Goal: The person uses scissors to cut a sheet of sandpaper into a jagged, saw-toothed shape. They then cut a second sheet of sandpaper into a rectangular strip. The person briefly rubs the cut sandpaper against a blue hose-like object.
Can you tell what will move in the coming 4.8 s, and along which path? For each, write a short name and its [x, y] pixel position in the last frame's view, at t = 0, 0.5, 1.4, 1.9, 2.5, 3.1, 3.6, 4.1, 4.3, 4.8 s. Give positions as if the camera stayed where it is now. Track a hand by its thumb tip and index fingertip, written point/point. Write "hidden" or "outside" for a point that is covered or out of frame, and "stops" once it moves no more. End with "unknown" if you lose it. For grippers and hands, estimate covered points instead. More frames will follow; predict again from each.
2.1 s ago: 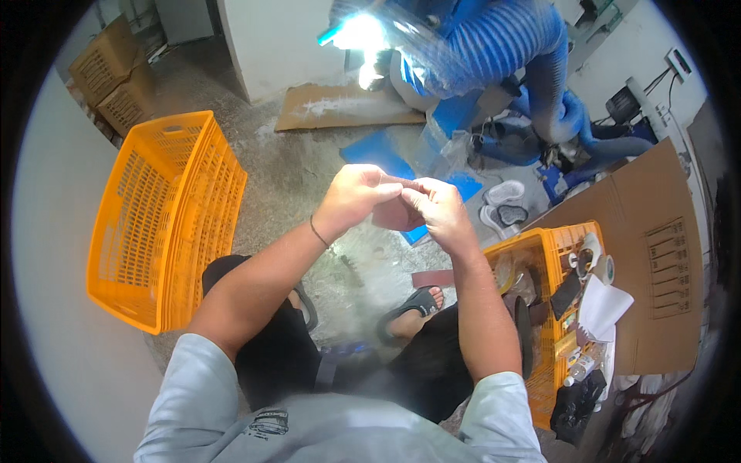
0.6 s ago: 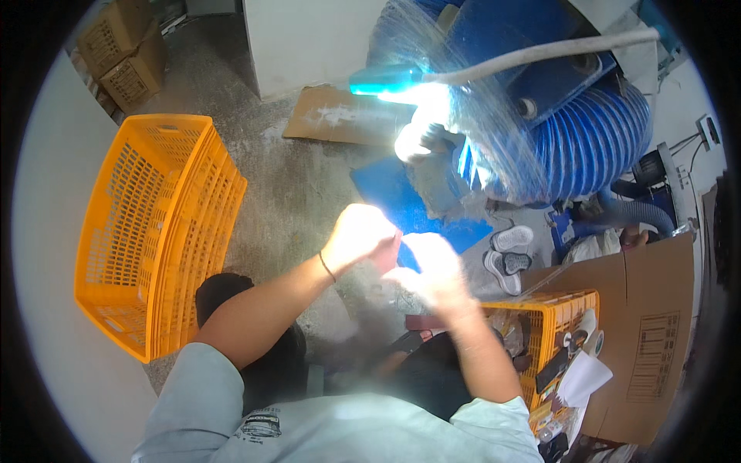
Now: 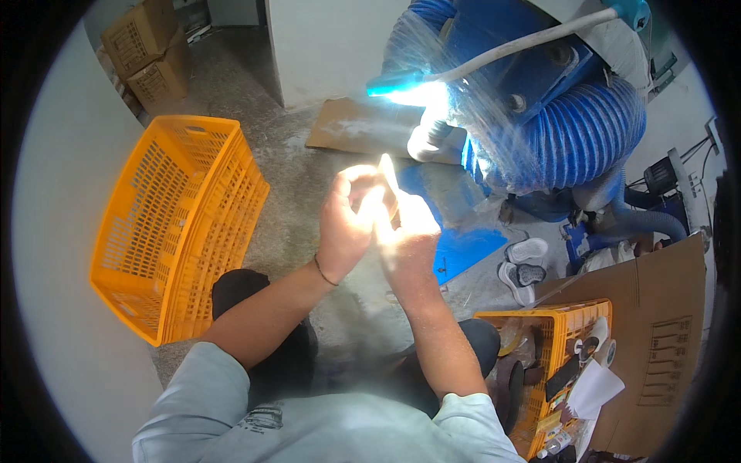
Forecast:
reddish-brown sandpaper piece: [388, 188] [378, 181] [413, 164] [412, 164] hidden hidden hidden hidden hidden hidden
left hand: [369, 183]/[373, 180] [364, 164]/[369, 156] [413, 191]/[417, 190] [412, 190]/[414, 166] [422, 199]/[420, 163] [424, 189]/[430, 176] [429, 192]/[432, 171] [430, 187]/[432, 162] [429, 188]/[430, 154] [431, 188]/[423, 147]
right hand: [379, 210]/[388, 193] [378, 199]/[383, 202] [402, 182]/[407, 171] [403, 182]/[408, 166] [405, 177]/[410, 175] [408, 172]/[412, 179] [413, 177]/[414, 182] stops

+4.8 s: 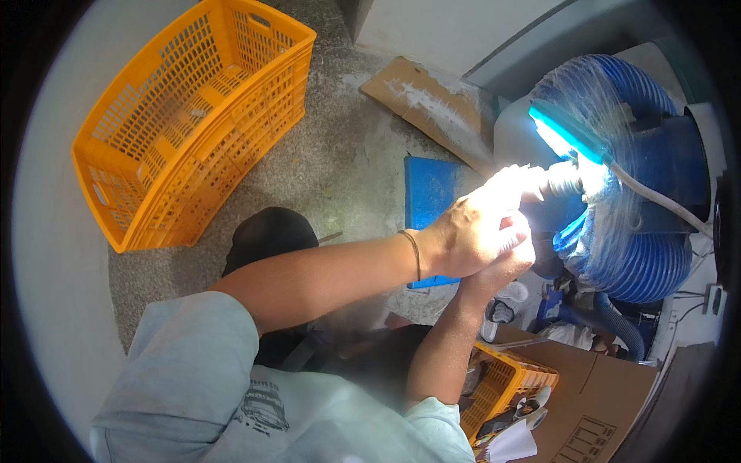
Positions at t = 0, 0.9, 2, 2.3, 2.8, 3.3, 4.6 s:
right hand: [506, 212]/[501, 219] [511, 210]/[503, 217] [516, 211]/[504, 216] [520, 217]/[505, 214] [502, 211]/[497, 211] [498, 211]/[495, 219] [506, 214]/[501, 215]

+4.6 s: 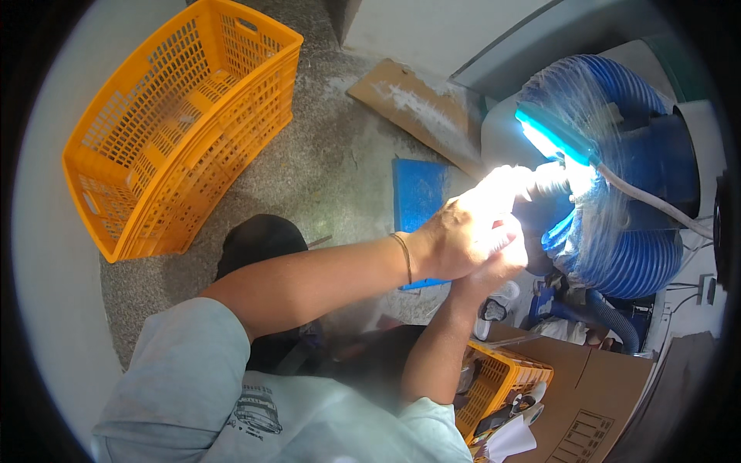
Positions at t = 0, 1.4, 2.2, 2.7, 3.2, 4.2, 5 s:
left hand: [507, 233]/[519, 203] [508, 231]/[517, 205] [494, 240]/[494, 203] [517, 242]/[523, 204] [514, 239]/[520, 201] [510, 244]/[516, 197] [517, 234]/[518, 214]
right hand: [495, 216]/[489, 216] [495, 216]/[490, 220] [480, 221]/[472, 220] [491, 214]/[491, 221] [492, 214]/[489, 222] [487, 214]/[486, 221] [490, 210]/[491, 213]

